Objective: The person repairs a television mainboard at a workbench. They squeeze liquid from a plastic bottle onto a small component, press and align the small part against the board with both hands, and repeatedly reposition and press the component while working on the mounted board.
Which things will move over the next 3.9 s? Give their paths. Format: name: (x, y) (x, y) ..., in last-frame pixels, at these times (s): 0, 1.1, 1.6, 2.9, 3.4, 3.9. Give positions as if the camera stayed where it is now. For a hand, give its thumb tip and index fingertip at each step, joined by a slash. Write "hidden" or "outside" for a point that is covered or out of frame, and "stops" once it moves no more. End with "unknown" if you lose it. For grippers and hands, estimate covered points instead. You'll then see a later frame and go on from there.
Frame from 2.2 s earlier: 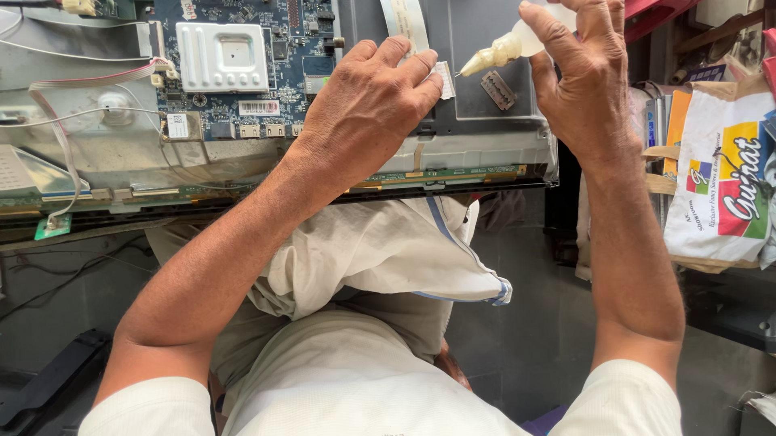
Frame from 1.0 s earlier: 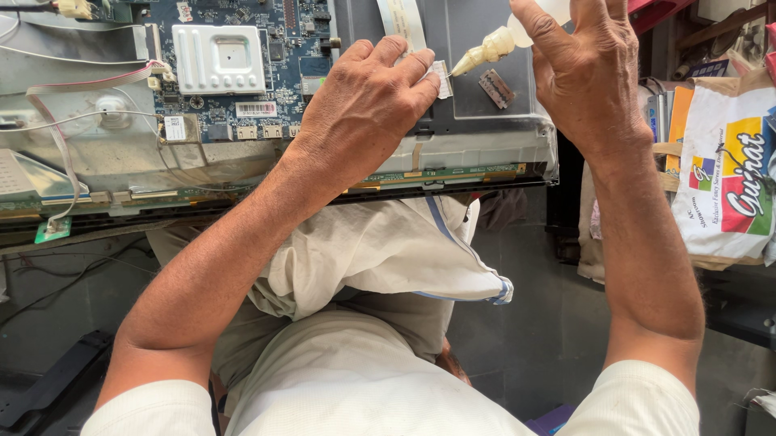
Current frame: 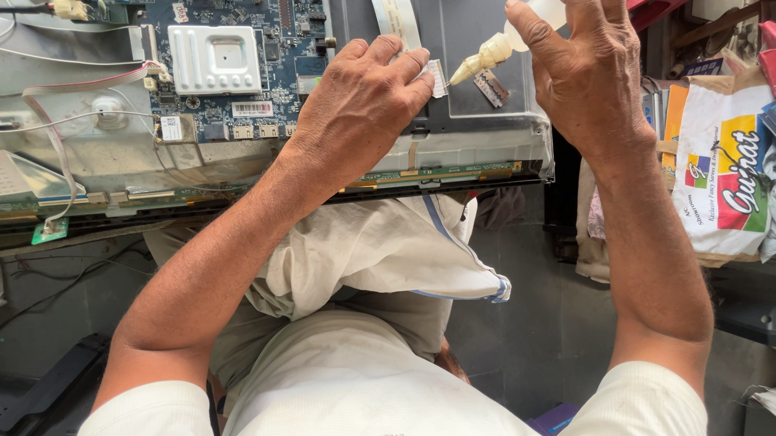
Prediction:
plastic squeeze bottle with yellowish nozzle: (521, 33) (522, 33) (522, 33) (500, 54) hidden hidden
white flat ribbon cable: (395, 19) (396, 19) (395, 18) (417, 66) hidden hidden
white cloth with blue stripe: (367, 252) (367, 252) (367, 252) (362, 274) (338, 255) (307, 412)
left hand: (396, 90)/(418, 77) (396, 90)/(418, 76) (397, 90)/(418, 77) (353, 297)/(338, 253) (302, 263)/(303, 257) outside
right hand: (546, 41)/(514, 15) (547, 36)/(518, 12) (548, 36)/(520, 12) (519, 49)/(544, 55) (379, 276)/(382, 236) (375, 418)/(365, 411)

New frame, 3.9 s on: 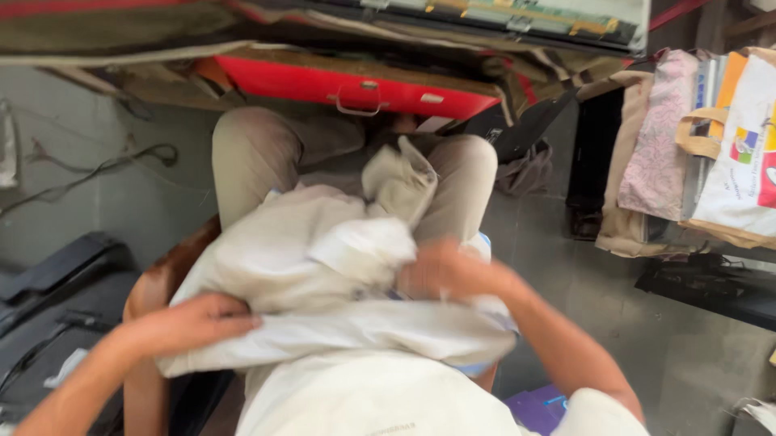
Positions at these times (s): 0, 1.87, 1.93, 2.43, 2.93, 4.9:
white cloth with blue stripe: (339, 279) (359, 217) stops
folded yellow banknotes: hidden hidden hidden (352, 61) (383, 59) (421, 63)
left hand: (256, 321)/(248, 332) (331, 57)/(341, 50) (327, 59)/(338, 52) (335, 75)/(335, 46) (370, 43)/(370, 34) (371, 6)/outside
right hand: (415, 284)/(404, 279) (351, 65)/(333, 49) (349, 64)/(334, 50) (354, 43)/(357, 38) (392, 47)/(393, 46) (422, 49)/(419, 20)

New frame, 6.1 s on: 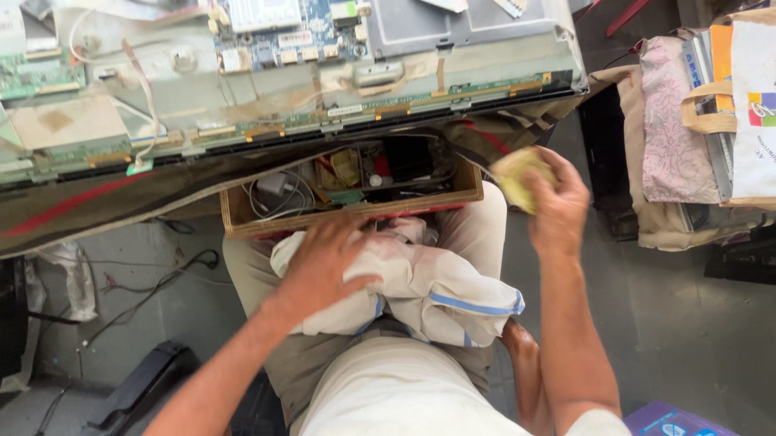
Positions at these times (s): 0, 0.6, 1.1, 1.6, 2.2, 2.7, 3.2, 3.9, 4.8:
white flat ribbon cable: (446, 4) (446, 4) (446, 4) (446, 4) (446, 4) (446, 4) (446, 4) (446, 4) outside
white cloth with blue stripe: (400, 281) (383, 283) (377, 286) (340, 304) (333, 291) (333, 273) (334, 225) stops
folded yellow banknotes: (521, 177) outside hidden hidden hidden (640, 113) stops
left hand: (377, 282)/(370, 233) (316, 298)/(326, 272) (311, 316)/(315, 288) (263, 379)/(262, 350) (266, 340)/(254, 322) (278, 307)/(266, 305) (292, 181)/(280, 194) (314, 122)/(314, 119) outside
right hand: (530, 172)/(538, 150) outside unknown

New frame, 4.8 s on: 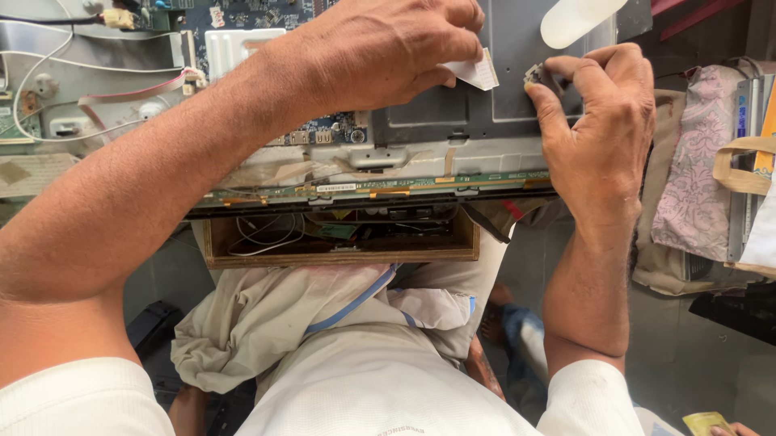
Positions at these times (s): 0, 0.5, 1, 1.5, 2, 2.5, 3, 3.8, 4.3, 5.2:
white flat ribbon cable: (473, 68) outside (432, 39) (416, 43) (443, 57) (421, 56) (428, 41) (427, 38) stops
metal razor blade: (540, 79) (544, 74) (514, 87) (509, 90) (509, 90) (510, 90) (500, 80) stops
left hand: (452, 79)/(471, 61) (445, 75)/(435, 74) (446, 108)/(459, 89) (450, 110)/(459, 88) (445, 104)/(450, 86) (449, 109)/(452, 93) (450, 105)/(448, 86) (445, 107)/(449, 82) stops
right hand: (535, 94)/(553, 71) (541, 83)/(559, 52) (522, 90)/(526, 82) (513, 89)/(518, 86) (519, 99)/(520, 93) (514, 98)/(518, 96) (506, 88)/(511, 79) (501, 86)/(505, 83) stops

